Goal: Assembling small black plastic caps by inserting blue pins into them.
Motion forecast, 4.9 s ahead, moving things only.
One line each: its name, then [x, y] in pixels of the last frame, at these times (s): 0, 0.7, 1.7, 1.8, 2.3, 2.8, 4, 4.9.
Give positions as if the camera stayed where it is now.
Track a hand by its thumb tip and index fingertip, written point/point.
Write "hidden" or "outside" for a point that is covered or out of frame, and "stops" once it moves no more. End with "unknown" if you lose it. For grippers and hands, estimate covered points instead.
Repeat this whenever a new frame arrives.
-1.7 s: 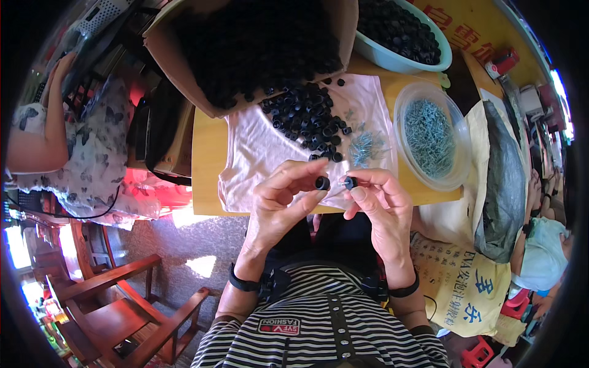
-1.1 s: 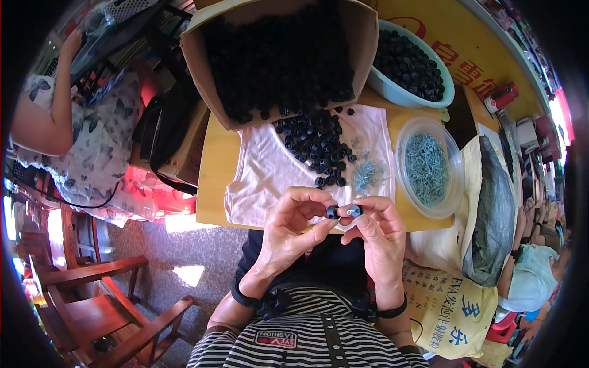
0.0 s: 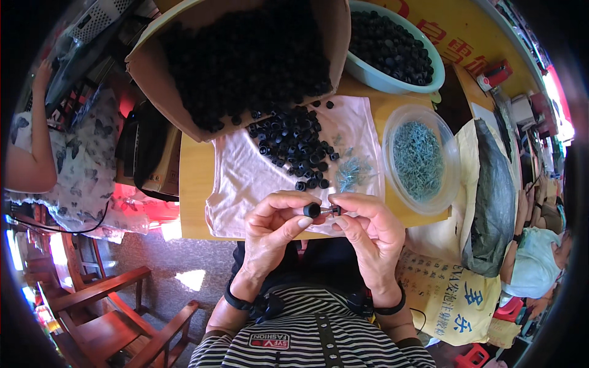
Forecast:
black plastic cap: [312, 210] [323, 212] [330, 205] [331, 207] [337, 202] hidden hidden hidden
small black plastic disc: hidden hidden hidden hidden hidden hidden [301, 184] [352, 207]
left hand: [307, 223]/[305, 203] [315, 223]/[314, 205] [324, 220]/[321, 204] [324, 220]/[321, 204] [330, 213]/[328, 199] [276, 178]/[280, 173] [282, 203]/[283, 193] [281, 196]/[280, 180]
right hand: [340, 219]/[338, 201] [339, 221]/[340, 204] [334, 215]/[338, 191] [334, 213]/[338, 192] [344, 210]/[346, 194] [393, 68]/[395, 65] [302, 190]/[304, 182] [350, 215]/[355, 204]

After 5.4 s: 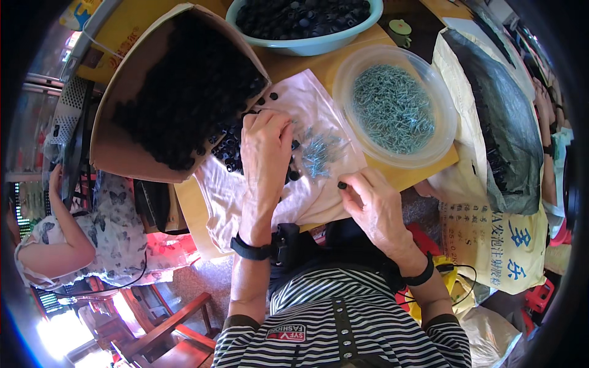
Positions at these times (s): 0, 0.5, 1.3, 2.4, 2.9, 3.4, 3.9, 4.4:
small black plastic disc: [342, 185] [340, 187] [346, 194] [328, 203] [335, 211] [339, 194] [336, 197] [300, 217]
black plastic cap: [262, 192] [262, 192] [262, 192] [262, 192] [262, 192] [264, 191] [267, 190] [285, 213]
thin blue pin: hidden hidden [325, 200] [320, 204] [330, 199] [340, 194] [335, 198] [293, 219]
left hand: [290, 127]/[288, 118] [296, 125]/[296, 118] [314, 208]/[314, 193] [313, 217]/[311, 204] [322, 225]/[321, 213] [270, 200]/[264, 186] [271, 198]/[264, 186] [290, 220]/[285, 199]
right hand: [348, 193]/[348, 183] [347, 193]/[346, 183] [349, 202]/[339, 182] [335, 210]/[329, 193] [341, 219]/[334, 204] [346, 195]/[333, 184] [342, 199]/[330, 185] [307, 225]/[298, 208]

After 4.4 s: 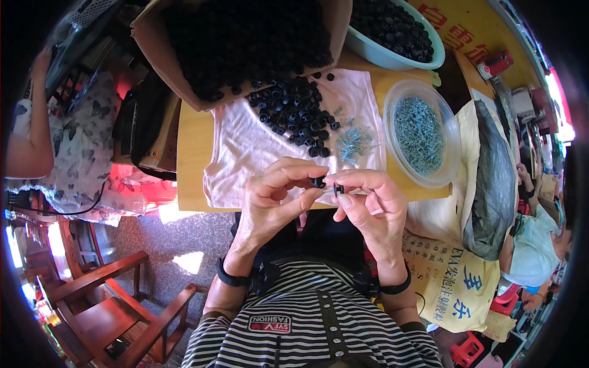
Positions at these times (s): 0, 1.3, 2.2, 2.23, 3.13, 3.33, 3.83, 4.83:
small black plastic disc: [339, 190] [366, 171] [349, 179] [349, 178] [350, 177] [348, 175] [350, 179] [374, 142]
black plastic cap: [318, 182] [336, 174] [338, 177] [338, 177] [346, 176] [345, 175] [349, 181] [372, 142]
thin blue pin: [330, 190] [364, 172] hidden hidden hidden hidden hidden hidden
left hand: [314, 193]/[320, 169] [328, 185]/[330, 161] [330, 189]/[329, 165] [330, 190]/[329, 165] [338, 189]/[338, 169] [336, 190]/[334, 170] [336, 189]/[337, 174] [320, 150]/[332, 140]
right hand: [343, 200]/[341, 180] [375, 176]/[364, 160] [357, 188]/[358, 169] [357, 188]/[358, 168] [358, 182]/[354, 166] [349, 189]/[354, 162] [349, 187]/[357, 167] [368, 155]/[377, 132]

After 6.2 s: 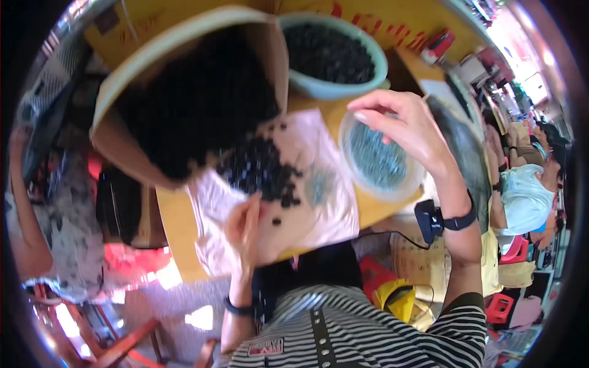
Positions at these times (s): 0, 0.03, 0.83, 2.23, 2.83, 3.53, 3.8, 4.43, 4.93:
small black plastic disc: [283, 126] [283, 126] [283, 126] [284, 122] [341, 185] [322, 219] stops
thin blue pin: hidden hidden hidden hidden hidden hidden hidden [299, 218] [281, 228]
left hand: [256, 206]/[256, 196] [256, 204]/[256, 194] [253, 191]/[256, 182] [261, 203]/[262, 193] [295, 155]/[293, 150] [300, 203]/[298, 193] [299, 221]/[303, 204] [294, 226]/[291, 208] [275, 229]/[275, 219]
right hand: [363, 115]/[357, 111] [362, 135]/[356, 129] [310, 220]/[309, 215] [286, 128]/[287, 124] [347, 191]/[346, 180] [324, 226]/[324, 216] [324, 225]/[323, 215] [309, 223]/[310, 218] [334, 216]/[334, 206]

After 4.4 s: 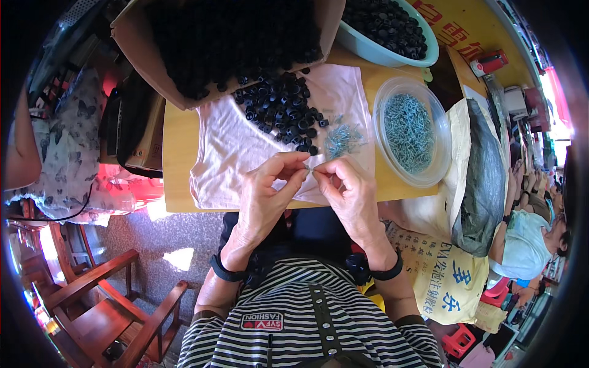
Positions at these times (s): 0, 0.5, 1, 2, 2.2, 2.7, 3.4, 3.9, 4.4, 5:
small black plastic disc: [335, 176] [336, 176] [343, 176] [338, 188] [333, 193] [343, 175] [358, 165] [340, 161] [343, 170] [340, 178]
thin blue pin: [310, 169] [287, 174] [312, 185] [332, 188] [329, 193] [339, 180] [352, 165] [335, 163] [342, 172] [329, 178]
black plastic cap: [323, 123] [323, 123] [323, 123] [323, 123] [323, 123] [323, 123] [330, 130] [323, 159] [305, 175] [307, 178]
left hand: [303, 176]/[305, 155] [281, 174]/[284, 163] [302, 188]/[305, 176] [321, 196]/[324, 186] [320, 200]/[324, 190] [309, 173]/[311, 152] [318, 137]/[322, 126] [314, 170]/[314, 150] [301, 189]/[301, 164] [298, 189]/[299, 165]
right hand: [319, 178]/[322, 172] [348, 178]/[350, 168] [344, 183]/[347, 171] [342, 199]/[343, 180] [337, 201]/[334, 184] [346, 186]/[345, 167] [361, 171]/[358, 158] [346, 170]/[340, 152] [351, 179]/[344, 159] [344, 189]/[348, 168]

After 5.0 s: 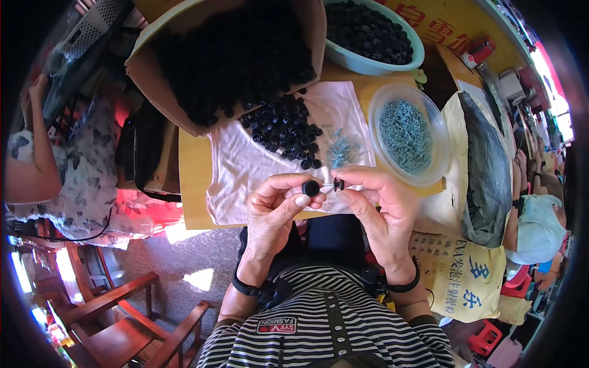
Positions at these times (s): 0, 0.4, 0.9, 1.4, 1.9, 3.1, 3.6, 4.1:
black plastic cap: [310, 188] [319, 189] [327, 186] [332, 185] [335, 187] hidden hidden hidden
left hand: [303, 198]/[303, 177] [312, 201]/[310, 179] [319, 201]/[318, 179] [324, 198]/[322, 180] [332, 198]/[326, 183] [262, 173]/[264, 168] [289, 189]/[288, 177] [285, 186]/[285, 171]
right hand: [343, 194]/[344, 174] [337, 198]/[341, 178] [344, 196]/[340, 177] [343, 193]/[340, 172] [339, 191]/[341, 171] [377, 34]/[377, 19] [319, 193]/[320, 190] [329, 188]/[330, 182]

